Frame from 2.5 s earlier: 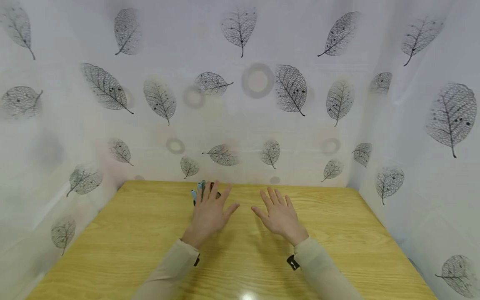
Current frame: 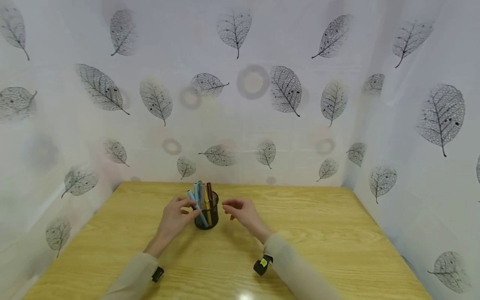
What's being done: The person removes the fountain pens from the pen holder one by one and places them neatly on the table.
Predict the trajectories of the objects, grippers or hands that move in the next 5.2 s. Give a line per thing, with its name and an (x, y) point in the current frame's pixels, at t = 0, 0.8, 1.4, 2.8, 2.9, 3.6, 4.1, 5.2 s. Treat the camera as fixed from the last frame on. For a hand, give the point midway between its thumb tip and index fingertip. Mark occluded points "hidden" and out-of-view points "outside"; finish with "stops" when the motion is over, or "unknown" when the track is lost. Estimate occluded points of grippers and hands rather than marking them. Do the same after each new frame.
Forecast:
light blue fountain pen: (197, 208) (197, 208) (197, 208) (211, 206) (213, 205) (214, 199) (217, 190) (226, 207)
right hand: (223, 205) (207, 196) (196, 195) (203, 193) (204, 192) (215, 185) (221, 176) (226, 190)

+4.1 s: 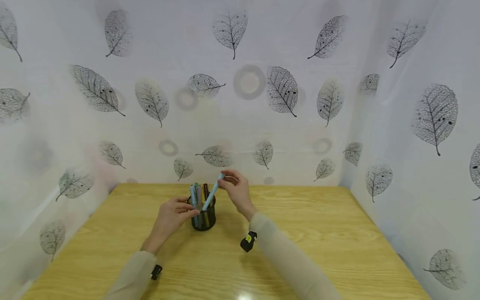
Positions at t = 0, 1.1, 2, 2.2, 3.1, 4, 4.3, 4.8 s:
light blue fountain pen: (213, 192) (225, 208) (227, 220) stops
right hand: (218, 177) (223, 191) (225, 204) (224, 205) (222, 209) stops

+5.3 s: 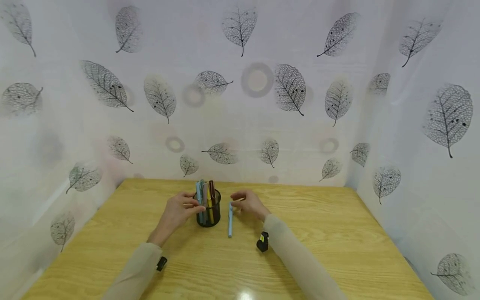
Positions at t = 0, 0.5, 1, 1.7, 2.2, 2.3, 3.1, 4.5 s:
right hand: (231, 201) (225, 194) (216, 191) (213, 187) stops

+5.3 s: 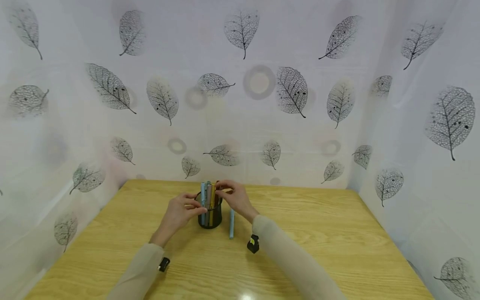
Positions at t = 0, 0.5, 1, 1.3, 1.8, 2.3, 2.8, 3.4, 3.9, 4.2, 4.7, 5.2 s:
dark red fountain pen: (216, 201) (218, 196) (220, 193) (223, 190) (229, 187) (232, 196) (237, 208) (240, 217) stops
right hand: (215, 189) (218, 184) (222, 179) (227, 176) (233, 172) (232, 181) (234, 193) (237, 203) (237, 207) stops

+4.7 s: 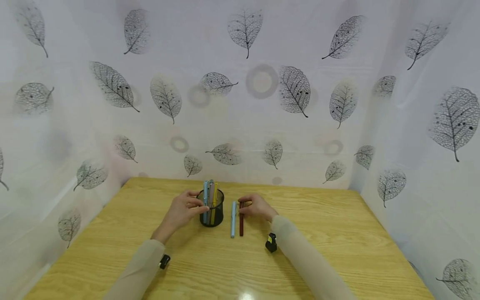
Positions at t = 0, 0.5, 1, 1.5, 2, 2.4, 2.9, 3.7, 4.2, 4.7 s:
right hand: (238, 207) (237, 208) (239, 209) (241, 208) (241, 208) (242, 207) (244, 203) (231, 197) (222, 192) (218, 188)

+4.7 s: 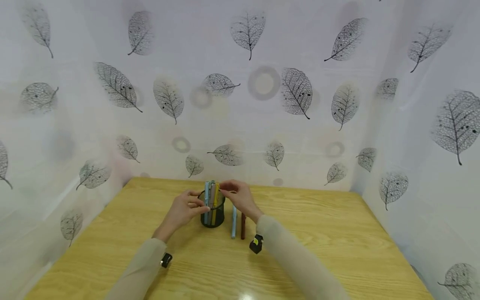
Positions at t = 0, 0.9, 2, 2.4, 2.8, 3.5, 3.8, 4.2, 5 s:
grayish mauve fountain pen: (211, 203) (211, 203) (213, 203) (212, 204) (213, 204) (213, 206) (214, 206) (213, 206) (218, 193)
right hand: (219, 189) (216, 188) (214, 189) (214, 191) (214, 192) (214, 194) (214, 195) (214, 196) (225, 180)

